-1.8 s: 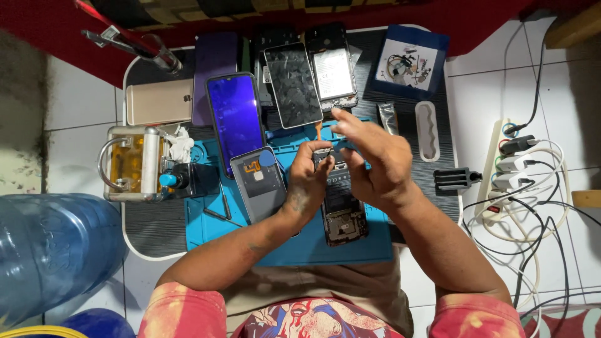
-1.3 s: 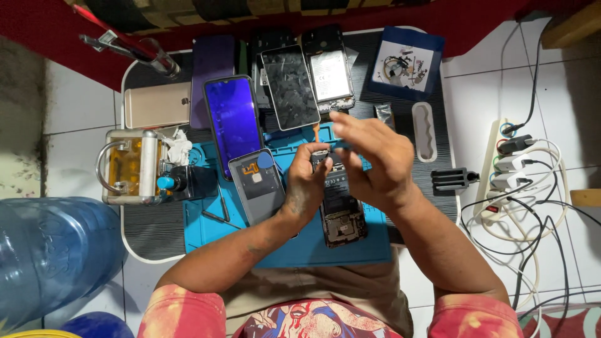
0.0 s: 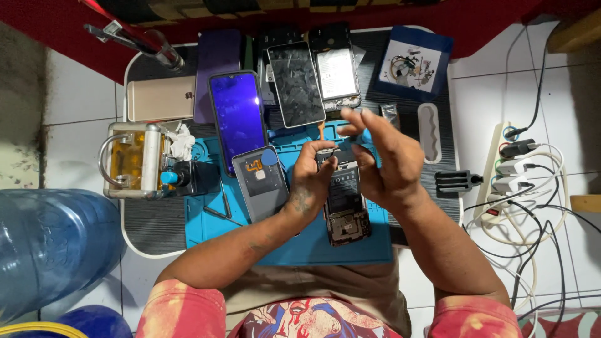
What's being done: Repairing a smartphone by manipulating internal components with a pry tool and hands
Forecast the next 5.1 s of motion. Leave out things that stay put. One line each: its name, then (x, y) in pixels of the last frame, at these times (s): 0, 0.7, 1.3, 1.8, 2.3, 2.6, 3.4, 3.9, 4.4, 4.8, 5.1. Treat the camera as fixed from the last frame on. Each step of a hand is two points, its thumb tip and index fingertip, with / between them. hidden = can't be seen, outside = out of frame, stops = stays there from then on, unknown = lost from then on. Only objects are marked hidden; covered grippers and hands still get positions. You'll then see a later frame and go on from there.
right hand: (359, 145)/(356, 117) (361, 145)/(356, 119) (349, 149)/(340, 135) (344, 147)/(338, 130) (351, 150)/(345, 132) (358, 146)/(364, 116) (350, 148)/(345, 128) (352, 144)/(349, 119) (361, 145)/(365, 119) (354, 143)/(348, 130) (363, 142)/(360, 128)

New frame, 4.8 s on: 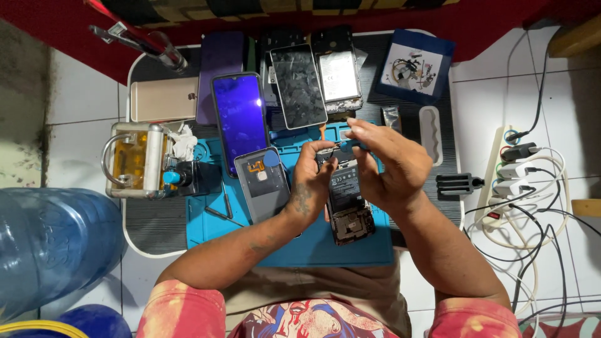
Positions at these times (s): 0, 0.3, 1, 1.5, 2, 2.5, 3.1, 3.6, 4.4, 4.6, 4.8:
blue precision screwdriver: (356, 144) (358, 143) (398, 125) (393, 120) (380, 129) (371, 133) (403, 130) (382, 141) (369, 145) stops
left hand: (332, 154)/(335, 141) (333, 159)/(334, 145) (327, 155)/(340, 146) (336, 157)/(342, 162) (338, 155)/(345, 161) (339, 157)/(345, 163) (337, 162)/(328, 130) (335, 161)/(337, 145) stops
right hand: (356, 145)/(350, 132) (365, 144)/(362, 129) (408, 116)/(434, 84) (407, 108)/(431, 75) (389, 114)/(404, 71) (381, 119)/(390, 75) (409, 124)/(433, 91) (382, 133)/(387, 115) (365, 142)/(357, 133) (363, 139)/(347, 137) (363, 137)/(348, 134)

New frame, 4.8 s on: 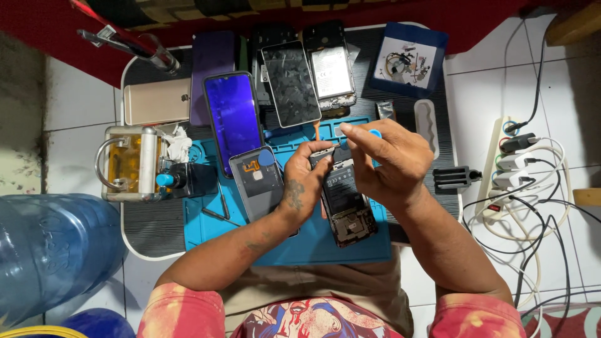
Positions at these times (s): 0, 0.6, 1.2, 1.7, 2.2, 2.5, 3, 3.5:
left hand: (333, 156)/(335, 140) (328, 156)/(332, 141) (330, 156)/(331, 141) (336, 158)/(339, 143) (330, 159)/(332, 145) (329, 156)/(329, 143) (325, 155)/(321, 143) (324, 156)/(321, 141)
right hand: (354, 133)/(339, 130) (352, 141)/(336, 124) (353, 139)/(340, 126) (352, 138)/(343, 128) (351, 142)/(338, 129) (362, 144)/(358, 109) (349, 139)/(342, 114) (353, 139)/(343, 115)

